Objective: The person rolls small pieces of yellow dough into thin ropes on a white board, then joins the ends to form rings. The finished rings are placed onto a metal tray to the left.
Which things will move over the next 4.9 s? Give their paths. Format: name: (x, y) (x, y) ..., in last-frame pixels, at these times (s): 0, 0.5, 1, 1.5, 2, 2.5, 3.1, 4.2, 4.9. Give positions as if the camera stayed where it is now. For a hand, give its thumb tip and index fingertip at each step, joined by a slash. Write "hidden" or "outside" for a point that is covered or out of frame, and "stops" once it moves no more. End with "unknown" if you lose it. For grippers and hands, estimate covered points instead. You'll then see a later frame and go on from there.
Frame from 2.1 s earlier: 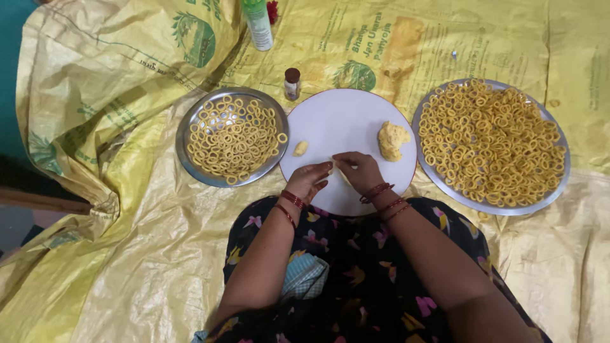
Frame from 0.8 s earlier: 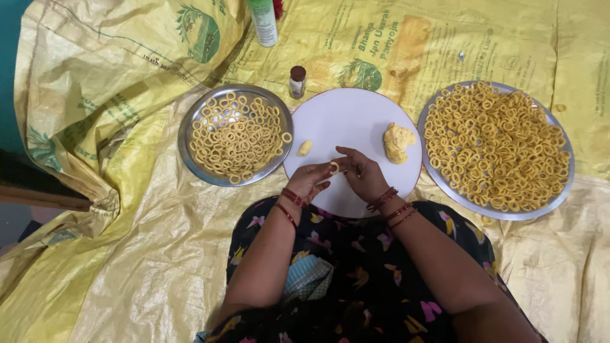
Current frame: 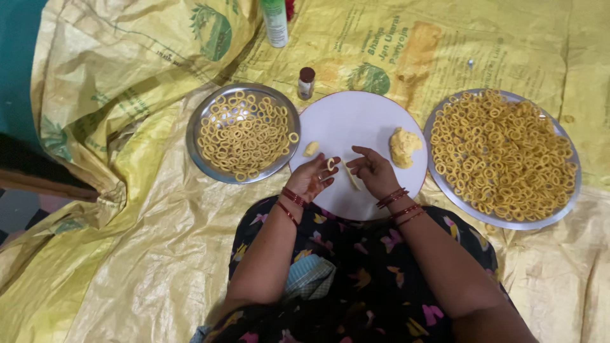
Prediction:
thin yellow dough rope: (350, 175) (350, 175) (350, 175) (347, 175) (344, 168) (348, 170) (335, 180) (350, 171) hidden
left hand: (320, 156)/(325, 159) (273, 143)/(274, 142) (276, 142)/(275, 143) (295, 145)/(297, 154) (296, 148)/(308, 163) (295, 150)/(305, 163) (298, 148)/(302, 155) (302, 146)/(309, 157) (303, 147)/(309, 158)
right hand: (361, 169)/(353, 149) (368, 170)/(358, 151) (374, 160)/(368, 151) (356, 186)/(360, 184) (337, 190)/(354, 162) (341, 194)/(359, 169) (325, 218)/(331, 188) (347, 184)/(361, 158) (349, 184)/(361, 159)

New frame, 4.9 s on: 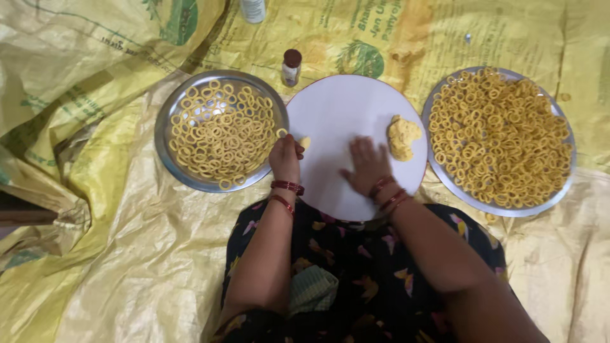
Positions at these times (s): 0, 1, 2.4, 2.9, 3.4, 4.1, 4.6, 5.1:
thin yellow dough rope: hidden (344, 154) (345, 152) (336, 159) (337, 172) (339, 165) (338, 160) (324, 170)
right hand: (342, 171)/(353, 142) (329, 192)/(342, 161) (339, 191)/(354, 161) (330, 201)/(337, 171) (324, 219)/(326, 188) (334, 216)/(336, 185) (344, 200)/(346, 169) (326, 220)/(327, 188)

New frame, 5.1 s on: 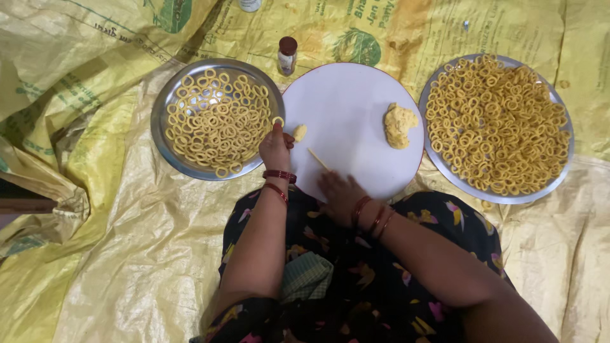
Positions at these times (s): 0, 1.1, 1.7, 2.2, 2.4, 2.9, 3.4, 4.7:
thin yellow dough rope: (320, 162) hidden hidden (343, 145) (343, 143) (338, 140) (325, 151) (327, 158)
left hand: (276, 124)/(289, 140) (276, 124)/(289, 140) (280, 124)/(291, 141) (279, 124)/(291, 140) (282, 128)/(289, 135) (298, 135)/(303, 136) (308, 145)/(322, 155) (316, 153)/(315, 146)
right hand: (322, 211)/(323, 179) (326, 175)/(332, 143) (313, 180)/(317, 146) (347, 156)/(362, 125) (345, 156)/(356, 136) (346, 148)/(349, 147) (340, 143)/(335, 144) (322, 166)/(320, 157)

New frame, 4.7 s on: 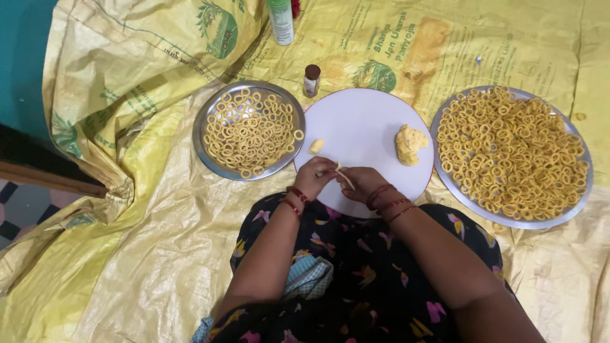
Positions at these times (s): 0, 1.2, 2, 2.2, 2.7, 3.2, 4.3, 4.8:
thin yellow dough rope: (345, 178) (358, 166) (369, 165) (363, 166) (343, 171) stops
yellow dough ring: (336, 168) (315, 148) hidden hidden hidden hidden hidden hidden
left hand: (336, 174)/(335, 167) (306, 146)/(314, 144) (228, 128)/(222, 135) (241, 117)/(242, 128) (337, 172)/(340, 166) (333, 170)/(334, 172) (333, 172)/(334, 174) (337, 174)/(340, 176)
right hand: (339, 185)/(339, 177) (363, 163)/(358, 165) (371, 156)/(364, 160) (363, 161)/(361, 160) (352, 170)/(344, 168) (353, 176)/(351, 170) (350, 179)/(349, 174) (343, 179)/(345, 169)

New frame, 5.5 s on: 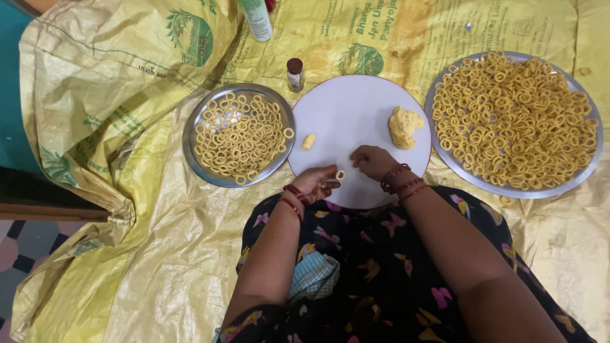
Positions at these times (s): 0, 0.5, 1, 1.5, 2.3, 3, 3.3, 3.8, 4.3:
thin yellow dough rope: (340, 174) (288, 138) hidden hidden hidden hidden hidden hidden hidden
small yellow dough piece: (309, 141) (309, 141) (309, 141) (331, 142) (353, 152) hidden hidden hidden (353, 174)
left hand: (333, 167)/(336, 171) (283, 138)/(287, 138) (283, 130)/(277, 126) (334, 152)/(337, 151) (334, 167)/(332, 158) (331, 153)/(329, 150) (331, 151)/(330, 149) (330, 150)/(330, 147) (329, 141)/(337, 148)
right hand: (360, 161)/(353, 158) (362, 174)/(355, 171) (363, 176)/(354, 171) (365, 178)/(354, 173) (358, 163)/(354, 155) (342, 151)/(361, 127) (343, 194)/(362, 166) (340, 163)/(355, 136) (352, 192)/(365, 167)

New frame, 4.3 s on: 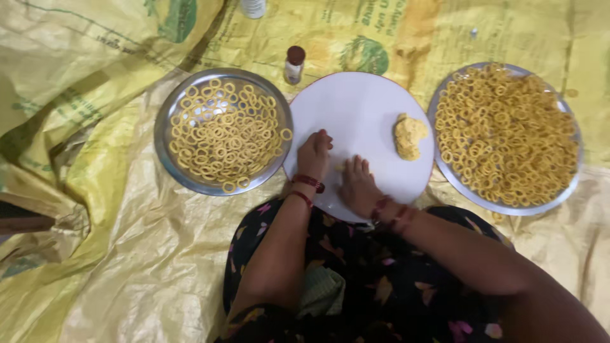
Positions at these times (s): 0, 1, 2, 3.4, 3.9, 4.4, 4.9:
small yellow dough piece: (340, 167) (346, 151) (351, 154) (353, 169) (351, 130) (352, 166) (351, 144)
right hand: (340, 186)/(354, 160) (336, 176)/(356, 145) (331, 179)/(345, 145) (331, 209)/(347, 180) (338, 140)/(358, 112) (337, 208)/(356, 178) (341, 155)/(367, 127)

